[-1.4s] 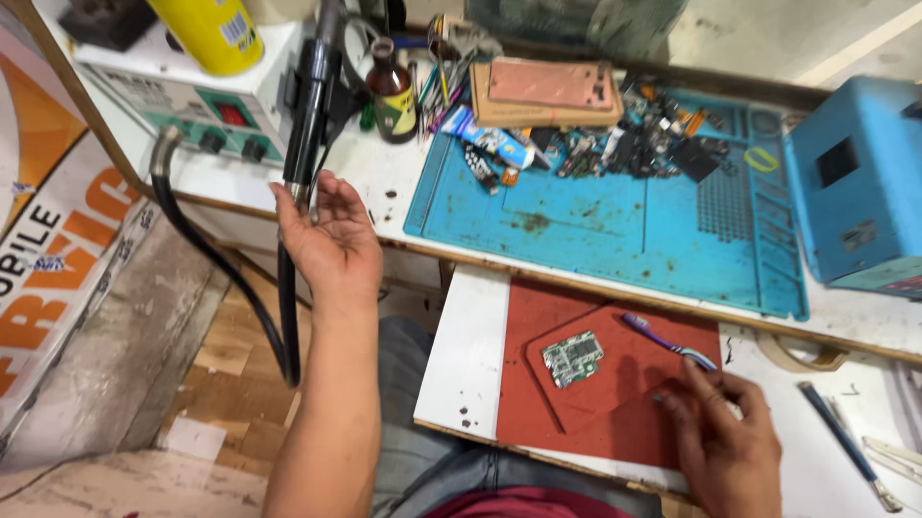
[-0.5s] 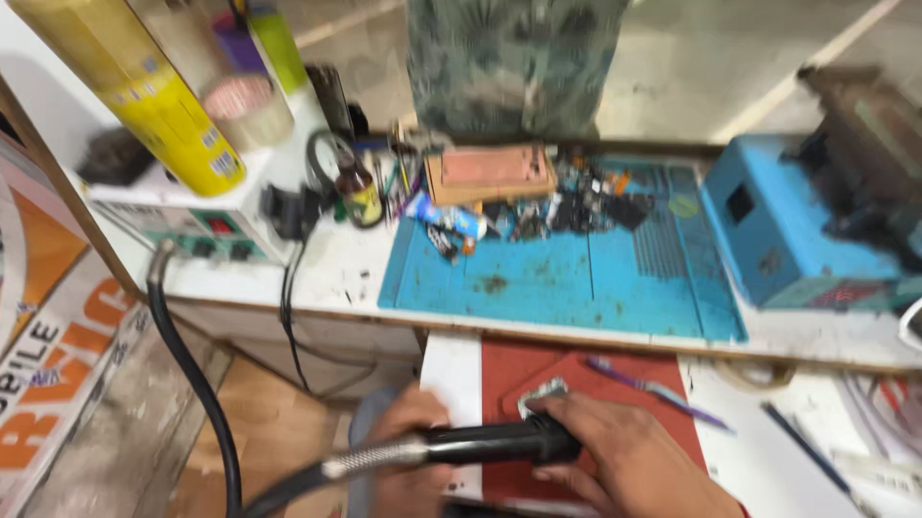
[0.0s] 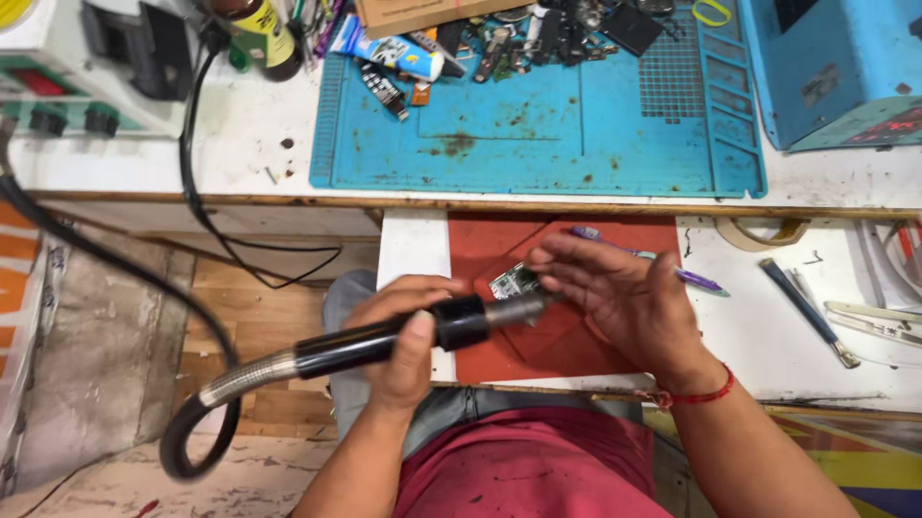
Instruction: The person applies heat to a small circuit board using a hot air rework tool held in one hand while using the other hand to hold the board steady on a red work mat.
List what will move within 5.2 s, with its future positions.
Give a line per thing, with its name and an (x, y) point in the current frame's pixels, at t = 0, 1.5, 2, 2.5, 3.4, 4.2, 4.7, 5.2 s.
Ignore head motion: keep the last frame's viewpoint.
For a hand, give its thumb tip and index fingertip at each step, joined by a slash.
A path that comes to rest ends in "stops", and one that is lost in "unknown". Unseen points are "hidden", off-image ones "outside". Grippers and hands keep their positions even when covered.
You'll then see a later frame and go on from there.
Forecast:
small green circuit board: (514, 285) (506, 300) (501, 295) (499, 296) (504, 298) (508, 303) (506, 294) (505, 296)
left hand: (433, 326)/(448, 303) (429, 321)/(435, 298) (418, 313)/(423, 299) (425, 316)/(425, 298) (433, 318)/(437, 300) (434, 317)/(441, 299) (439, 321)/(438, 302) (432, 315)/(432, 298)
right hand: (672, 250)/(557, 239) (545, 321)/(528, 271) (548, 295)/(533, 261) (539, 304)/(523, 268) (546, 303)/(530, 267) stops

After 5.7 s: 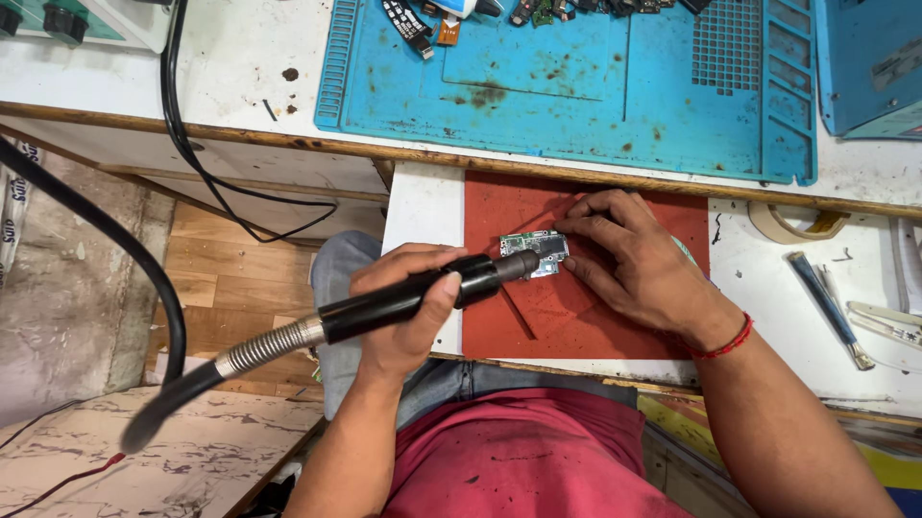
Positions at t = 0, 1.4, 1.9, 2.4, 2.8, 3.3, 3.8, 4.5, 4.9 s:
black hot air rework wand: (412, 299) (412, 297) (408, 296) (396, 290) (406, 295) (392, 294) (388, 281) (390, 290) (402, 316)
small green circuit board: (533, 253) (533, 254) (533, 254) (533, 255) (533, 253) (527, 255) (529, 254) (529, 260) (521, 270)
left hand: (451, 273)/(451, 255) (452, 272)/(451, 253) (444, 271)/(446, 253) (439, 267)/(442, 249) (445, 268)/(447, 252) (441, 266)/(441, 246) (442, 259)/(441, 248) (438, 263)/(439, 247) (438, 298)/(441, 281)
right hand: (569, 265)/(560, 225) (569, 266)/(560, 226) (568, 265)/(559, 225) (569, 266)/(559, 226) (569, 265)/(558, 223) (567, 263)/(555, 226) (562, 259)/(551, 224) (564, 270)/(556, 229) (566, 284)/(552, 241)

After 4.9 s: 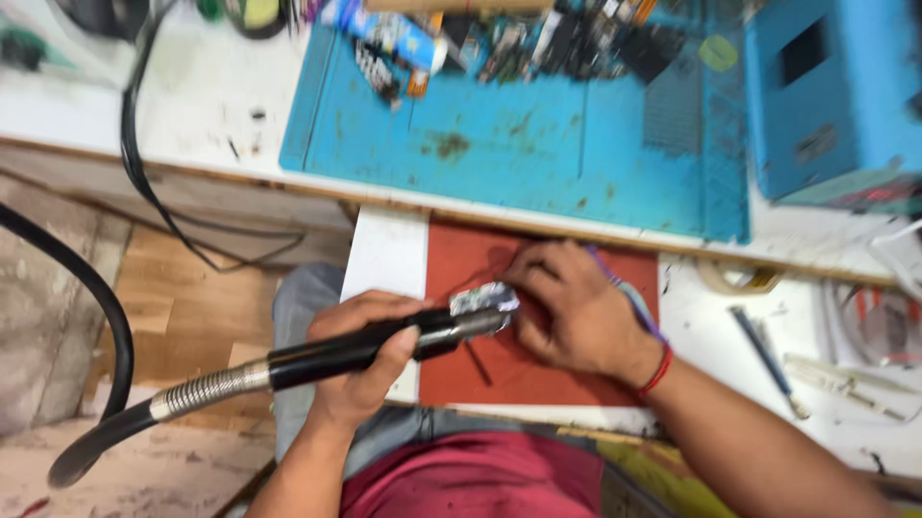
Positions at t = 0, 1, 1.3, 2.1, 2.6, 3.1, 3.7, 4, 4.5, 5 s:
black hot air rework wand: (367, 350) (327, 343) (352, 352) (343, 333) (345, 334) (351, 330) (359, 343) stops
left hand: (403, 332)/(407, 315) (355, 316)/(369, 307) (374, 315)/(384, 307) (380, 310)/(386, 303) (381, 315)/(388, 307) (388, 304)/(391, 296) (394, 316)/(396, 302) stops

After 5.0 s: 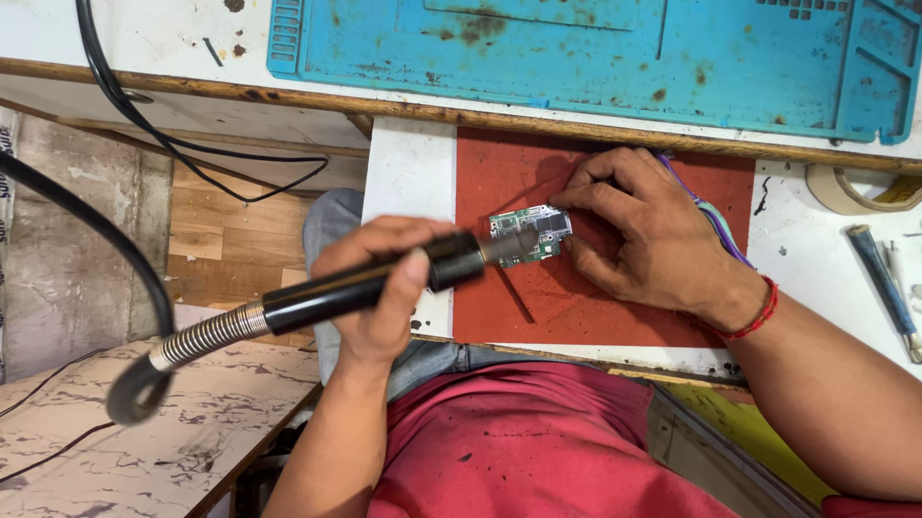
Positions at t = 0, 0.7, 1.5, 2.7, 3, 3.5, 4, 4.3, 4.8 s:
black hot air rework wand: (375, 285) (394, 275) (382, 294) (369, 278) (385, 291) (384, 298) (380, 287) (371, 276) (371, 277)

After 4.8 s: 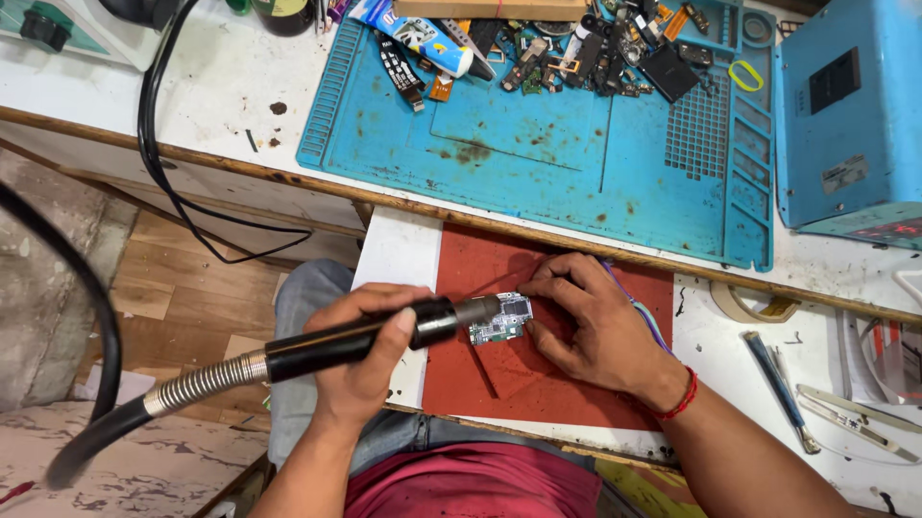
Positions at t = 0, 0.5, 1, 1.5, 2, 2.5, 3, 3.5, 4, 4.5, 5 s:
black hot air rework wand: (363, 340) (356, 344) (355, 340) (342, 346) (341, 347) (369, 353) (364, 355) (365, 353) (366, 351) (365, 343) (365, 333)
left hand: (411, 319)/(416, 303) (406, 319)/(409, 304) (397, 316)/(402, 301) (379, 320)/(389, 314) (389, 328)/(395, 316) (407, 327)/(410, 312) (400, 319)/(403, 310) (404, 320)/(408, 308) (409, 318)/(407, 304) (409, 312)/(405, 299) (410, 306)/(410, 293)

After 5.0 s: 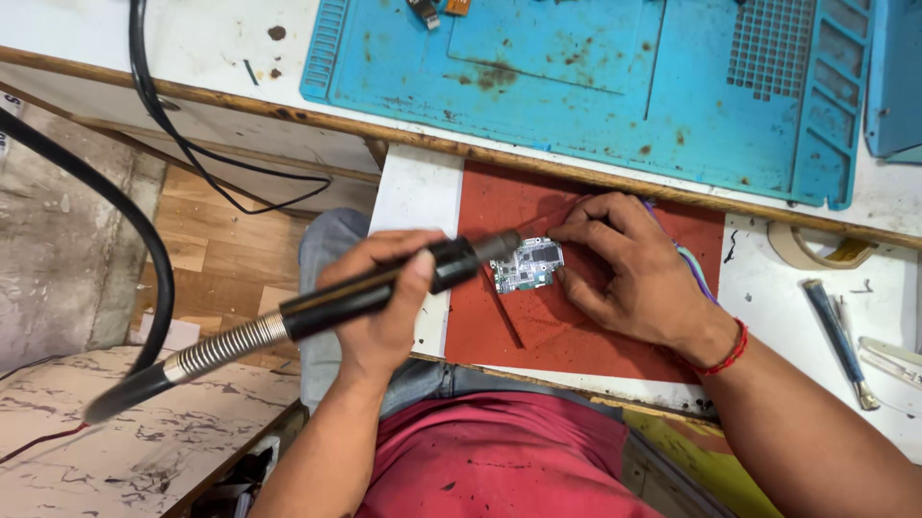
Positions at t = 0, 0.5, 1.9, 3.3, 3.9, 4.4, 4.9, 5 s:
black hot air rework wand: (382, 289) (387, 293) (394, 307) (391, 303) (381, 289) (379, 289) (377, 288) (391, 306)
left hand: (429, 261)/(430, 246) (434, 270)/(435, 252) (440, 279)/(440, 260) (435, 278)/(436, 259) (431, 268)/(435, 252) (429, 269)/(435, 253) (431, 268)/(433, 255) (436, 280)/(437, 263)

